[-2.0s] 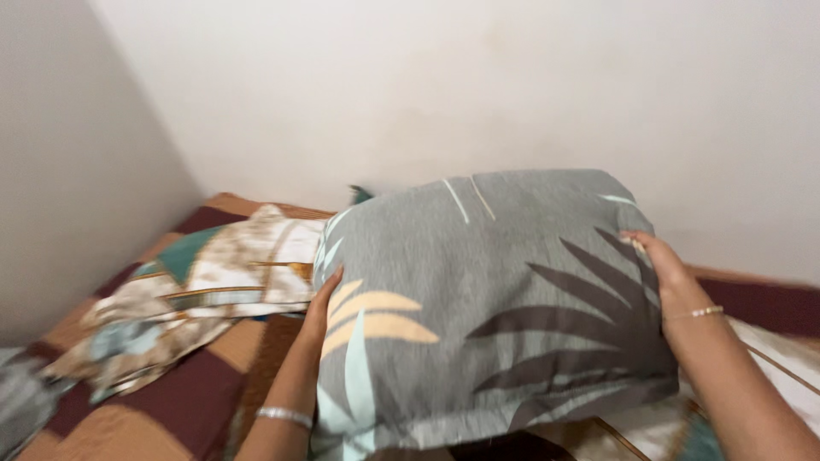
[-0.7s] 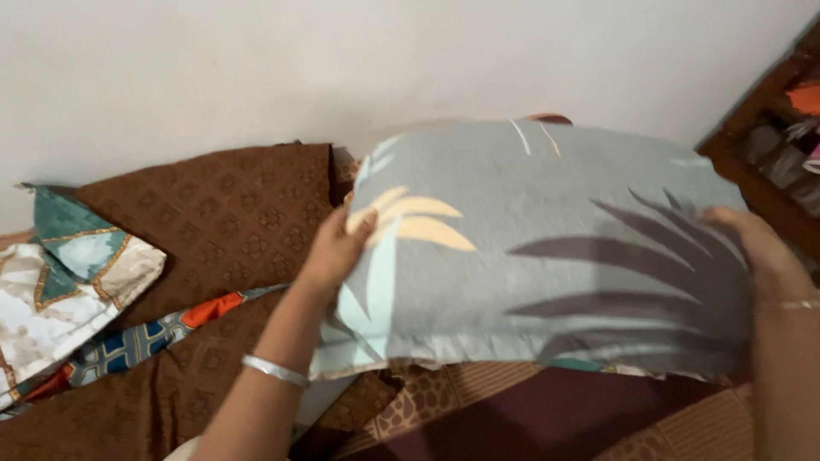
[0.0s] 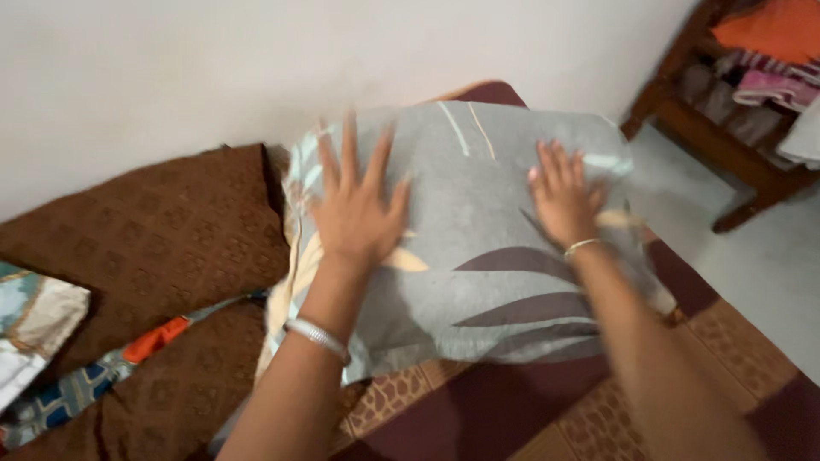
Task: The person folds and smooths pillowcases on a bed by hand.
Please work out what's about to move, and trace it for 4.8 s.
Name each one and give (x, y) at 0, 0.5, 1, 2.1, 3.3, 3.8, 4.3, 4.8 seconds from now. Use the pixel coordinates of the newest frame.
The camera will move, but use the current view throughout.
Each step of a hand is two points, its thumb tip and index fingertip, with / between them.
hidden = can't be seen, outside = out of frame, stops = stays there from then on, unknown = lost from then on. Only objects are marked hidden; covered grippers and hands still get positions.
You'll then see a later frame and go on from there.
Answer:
gray leaf-print pillow: (461, 241) (465, 242) (469, 248) (466, 253) (446, 249) (446, 249) hidden hidden
teal, white and gold patterned pillow: (32, 320) (32, 320) (32, 320) (32, 320) (32, 320) (32, 320) (32, 320) outside
left hand: (401, 185)/(380, 132) (354, 210)/(323, 189) (427, 206)/(408, 170) (415, 214)/(402, 181) (168, 362)/(140, 340) outside outside outside
right hand: (528, 167)/(540, 137) (540, 176)/(552, 149) (529, 171)/(539, 146) (509, 109)/(525, 60) (252, 247)/(257, 199) outside/(62, 418) outside outside

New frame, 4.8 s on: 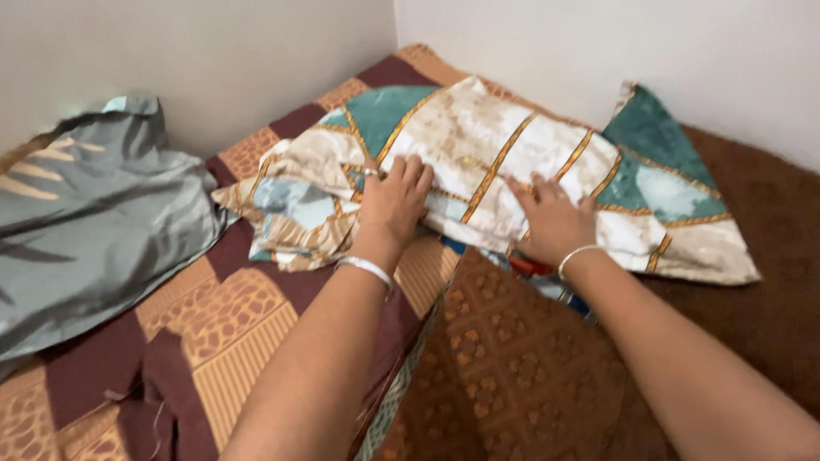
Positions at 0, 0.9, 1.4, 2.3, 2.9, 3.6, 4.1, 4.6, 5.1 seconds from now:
teal, white and gold patterned pillow: (493, 166) (504, 171) (488, 202) (396, 273) (398, 383) (399, 393) outside (403, 421) (408, 390)
left hand: (418, 206)/(424, 166) (443, 231)/(423, 214) (452, 299)/(429, 280) (314, 243)/(315, 232) (371, 433)/(359, 416) (368, 164)/(338, 144) (407, 309)/(379, 254) (384, 308)/(374, 253) (393, 280)/(385, 236)
right hand: (517, 242)/(510, 174) (549, 244)/(504, 195) (578, 294)/(518, 263) (532, 183)/(519, 181) (515, 370)/(492, 355) (512, 403)/(499, 396) (497, 445)/(481, 426) (418, 289)/(420, 236) (429, 282)/(429, 240)

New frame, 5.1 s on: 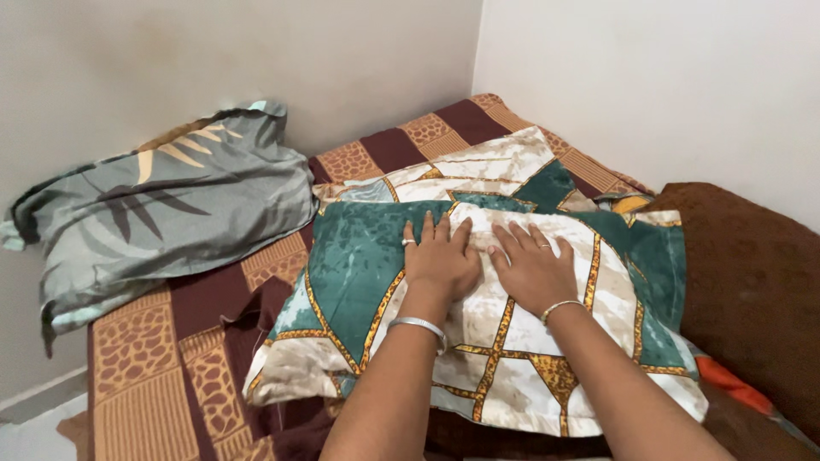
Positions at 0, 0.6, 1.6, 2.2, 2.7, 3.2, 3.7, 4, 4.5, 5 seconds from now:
left hand: (470, 246)/(465, 218) (481, 224)/(463, 197) (405, 134)/(389, 106) (405, 198)/(370, 162) (408, 195)/(372, 159) (455, 179)/(426, 135) (444, 239)/(425, 205) (442, 253)/(426, 217) (448, 247)/(436, 212) (438, 249)/(429, 217)
right hand: (494, 253)/(496, 226) (490, 235)/(492, 208) (513, 240)/(517, 226) (509, 237)/(508, 232) (507, 237)/(505, 229) (507, 240)/(505, 236) (501, 229)/(500, 223) (498, 152)/(502, 118) (497, 230)/(498, 201) (538, 227)/(546, 204)

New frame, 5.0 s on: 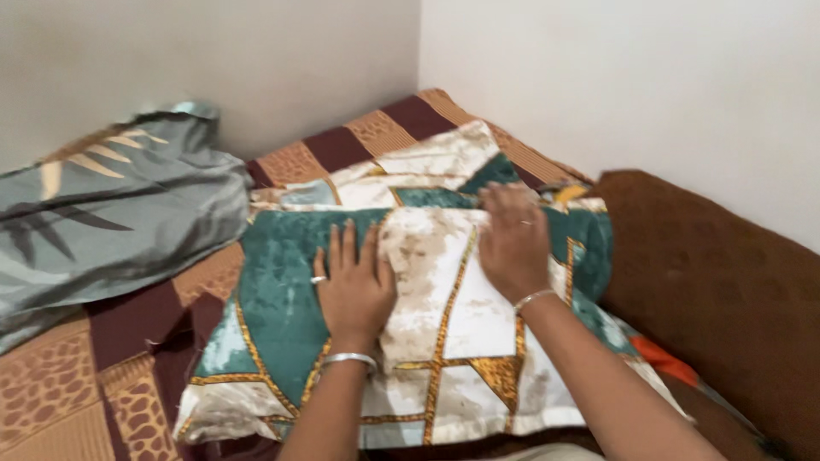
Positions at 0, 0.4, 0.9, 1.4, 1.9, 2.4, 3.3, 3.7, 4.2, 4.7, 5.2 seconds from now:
left hand: (382, 259)/(371, 226) (380, 256)/(372, 223) (378, 254)/(371, 223) (379, 252)/(372, 221) (379, 256)/(370, 221) (397, 262)/(373, 226) (305, 298)/(278, 265) (275, 237)/(236, 200) (267, 137)/(261, 120) (334, 194)/(297, 158) (409, 232)/(389, 183)
right hand: (482, 230)/(490, 205) (532, 218)/(553, 185) (525, 268)/(543, 238) (473, 269)/(489, 236) (430, 267)/(448, 226) (429, 276)/(438, 240) (434, 268)/(441, 238) (430, 272)/(436, 240) (425, 278)/(429, 246) stops

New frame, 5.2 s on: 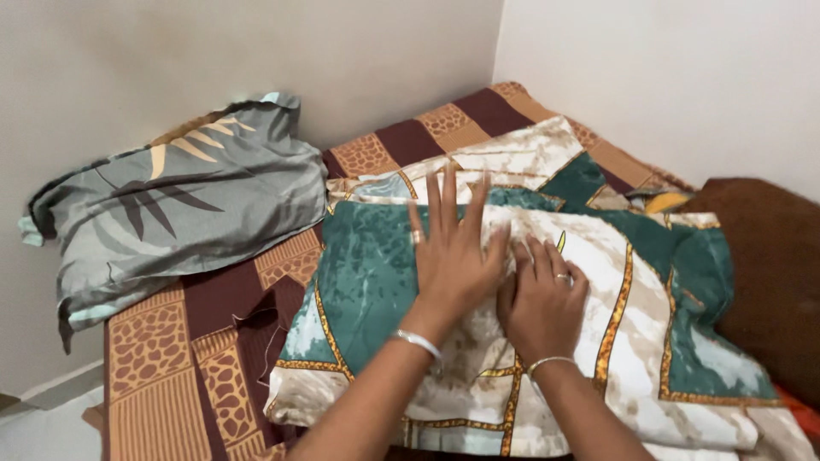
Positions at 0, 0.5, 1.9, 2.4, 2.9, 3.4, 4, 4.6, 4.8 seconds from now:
teal, white and gold patterned pillow: (510, 320) (508, 322) (503, 315) (499, 304) (506, 329) (513, 438) (609, 168) (523, 303) (520, 327)
left hand: (505, 224)/(486, 171) (484, 241)/(464, 213) (477, 242)/(462, 219) (438, 194)/(414, 189) (439, 213)/(412, 213) (404, 390)/(355, 354) (446, 152)/(362, 138) (433, 380)/(411, 353) (444, 236)/(427, 209)
right hand: (511, 271)/(518, 241) (506, 247)/(511, 243) (580, 229)/(595, 203) (575, 223)/(582, 225) (590, 243)/(628, 231) (622, 350)/(650, 307) outside (731, 385)/(703, 386) (575, 222)/(573, 200)

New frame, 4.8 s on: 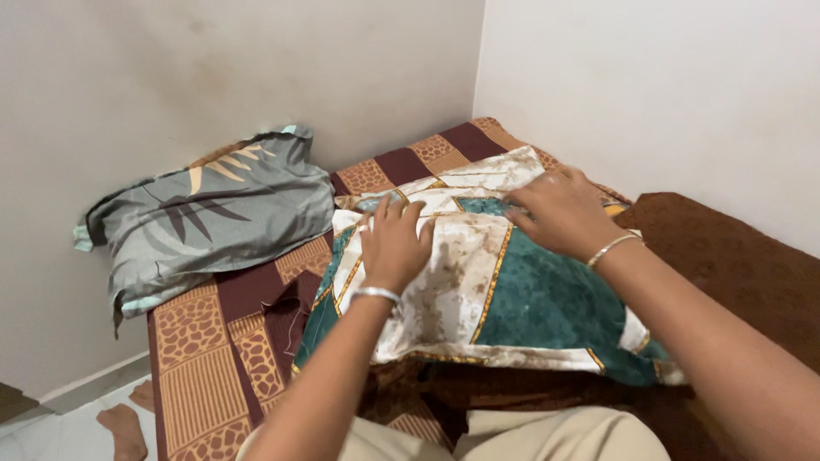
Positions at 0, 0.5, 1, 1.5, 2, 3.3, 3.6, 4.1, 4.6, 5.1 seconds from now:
teal, white and gold patterned pillow: (480, 288) (487, 304) (484, 302) (486, 298) (488, 307) (480, 309) (475, 310) (480, 311) (482, 302) (485, 305)
left hand: (432, 229)/(420, 214) (434, 255)/(419, 232) (445, 259)/(431, 227) (446, 245)/(433, 216) (443, 257)/(431, 233) (502, 251)/(491, 227) (502, 255)/(493, 231) (500, 253)/(493, 231) stops
right hand: (511, 218)/(511, 206) (480, 271)/(490, 243) (483, 269)/(490, 243) (480, 268)/(487, 243) (480, 244)/(484, 248) (522, 221)/(513, 217) (572, 259)/(574, 247) (572, 257)/(580, 248) (584, 233)/(592, 211) (542, 273)/(544, 252)

